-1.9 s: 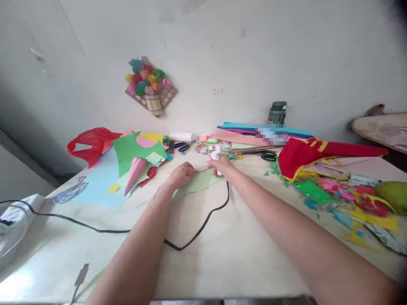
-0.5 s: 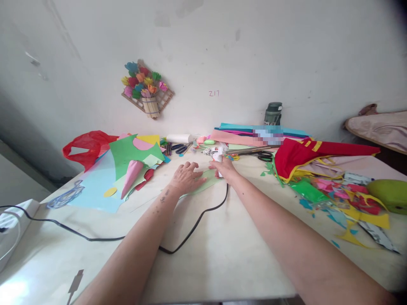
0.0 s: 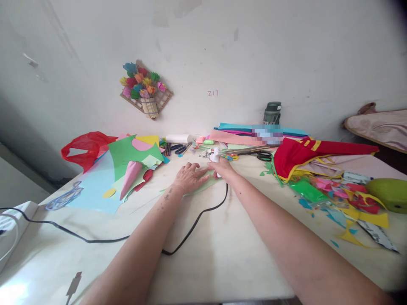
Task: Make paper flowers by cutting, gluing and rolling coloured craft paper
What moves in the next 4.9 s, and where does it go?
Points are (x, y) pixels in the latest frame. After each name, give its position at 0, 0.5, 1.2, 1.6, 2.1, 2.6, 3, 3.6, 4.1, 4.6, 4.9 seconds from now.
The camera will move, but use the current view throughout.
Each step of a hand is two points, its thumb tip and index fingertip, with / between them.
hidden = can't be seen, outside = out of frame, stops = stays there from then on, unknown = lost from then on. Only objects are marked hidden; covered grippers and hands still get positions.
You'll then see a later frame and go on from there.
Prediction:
white hot glue gun: (214, 157) (214, 157) (208, 161) (205, 165) (202, 165) (195, 168) (193, 168) (193, 169) (200, 165) stops
light green paper strip: (201, 183) (197, 183) (187, 187) (187, 187) (187, 182) (183, 184) (182, 184) (182, 184) (185, 182) stops
left hand: (209, 177)/(209, 171) (198, 175)/(198, 166) (173, 186)/(173, 186) (172, 185)/(173, 185) (174, 180)/(175, 181) stops
right hand: (208, 164)/(210, 162) (208, 165)/(210, 163) (202, 167)/(207, 171) (201, 174)/(207, 177) (197, 175)/(205, 177) (191, 178)/(197, 178) (190, 178)/(197, 179) (190, 178)/(197, 179) (195, 173)/(201, 175) stops

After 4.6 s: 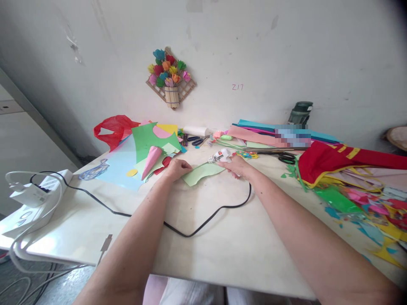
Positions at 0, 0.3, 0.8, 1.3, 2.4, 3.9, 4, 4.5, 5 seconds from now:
white hot glue gun: (222, 156) (221, 156) (215, 158) (211, 160) (216, 147) (213, 150) (214, 150) (229, 147) (232, 148)
left hand: (192, 170)/(191, 170) (192, 170)/(191, 170) (192, 170)/(190, 170) (192, 170)/(191, 170) (191, 169)/(195, 167) (203, 168)/(205, 166) (202, 167)/(202, 170) (200, 163)/(201, 160) (212, 174)/(210, 166)
right hand: (217, 163)/(224, 167) (215, 164)/(222, 167) (211, 166)/(218, 169) (207, 168)/(215, 172) (209, 155)/(211, 154) (206, 157)/(209, 157) (207, 157)/(209, 157) (220, 150)/(222, 151) (223, 150)/(225, 152)

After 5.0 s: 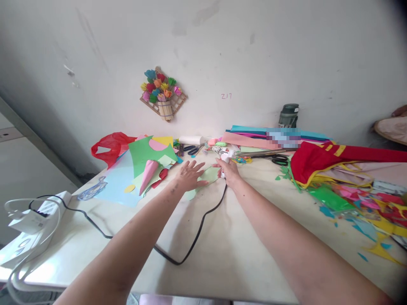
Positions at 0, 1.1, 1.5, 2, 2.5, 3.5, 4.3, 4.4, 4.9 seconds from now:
white hot glue gun: (225, 156) (231, 155) (228, 156) (218, 159) (205, 165) (202, 167) stops
light green paper strip: (205, 178) (208, 179) (201, 183) (199, 181) (195, 183) stops
left hand: (207, 184)/(206, 175) (215, 174)/(212, 165) (186, 174)/(183, 173) (180, 184)/(182, 183) (179, 186)/(184, 183) (174, 184)/(180, 181) (172, 184)/(179, 179) (172, 183)/(179, 179) (173, 182)/(183, 178)
right hand: (216, 159)/(219, 160) (223, 156)/(225, 158) (218, 158)/(220, 159) (209, 167)/(211, 167) (199, 174)/(203, 173) (198, 178)/(202, 176) stops

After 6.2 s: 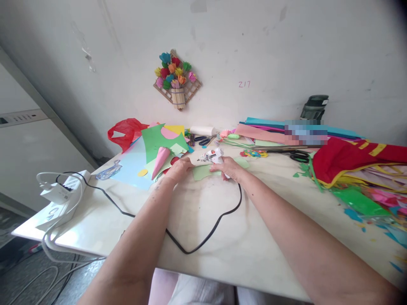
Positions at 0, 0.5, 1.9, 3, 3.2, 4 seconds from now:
white hot glue gun: (215, 156) (217, 154) (210, 160) (207, 160) (207, 160) (215, 158)
right hand: (211, 167)/(213, 166) (211, 165)/(214, 165) (204, 169)/(211, 171) (201, 170)/(208, 171) (203, 169)/(209, 171) (210, 166)/(216, 169)

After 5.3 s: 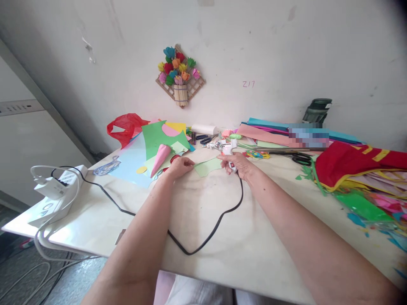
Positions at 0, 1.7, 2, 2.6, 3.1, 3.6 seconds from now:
white hot glue gun: (226, 147) (208, 149) stops
left hand: (192, 168)/(194, 165) (190, 166)/(197, 166) (189, 167)/(198, 167) (196, 165)/(202, 163) (195, 165)/(199, 167) (192, 161)/(192, 168)
right hand: (218, 156)/(220, 159) (203, 155)/(204, 156) unknown

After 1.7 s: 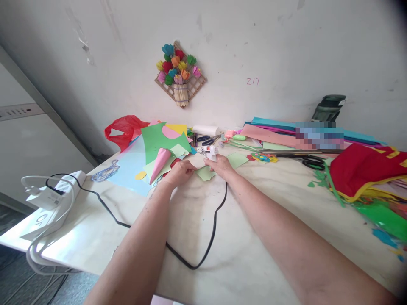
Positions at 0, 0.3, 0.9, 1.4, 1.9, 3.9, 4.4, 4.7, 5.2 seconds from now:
white hot glue gun: (210, 152) (209, 153) (209, 153) (209, 153) (209, 152) (210, 153) (211, 152) (220, 150) (218, 153)
left hand: (191, 171)/(198, 171) (190, 173)/(199, 173) (198, 171)/(204, 168) (196, 171)/(200, 173) (193, 167)/(194, 173) (189, 172)/(196, 172) (190, 173)/(199, 175) (193, 173)/(200, 175) (197, 181)/(203, 183)

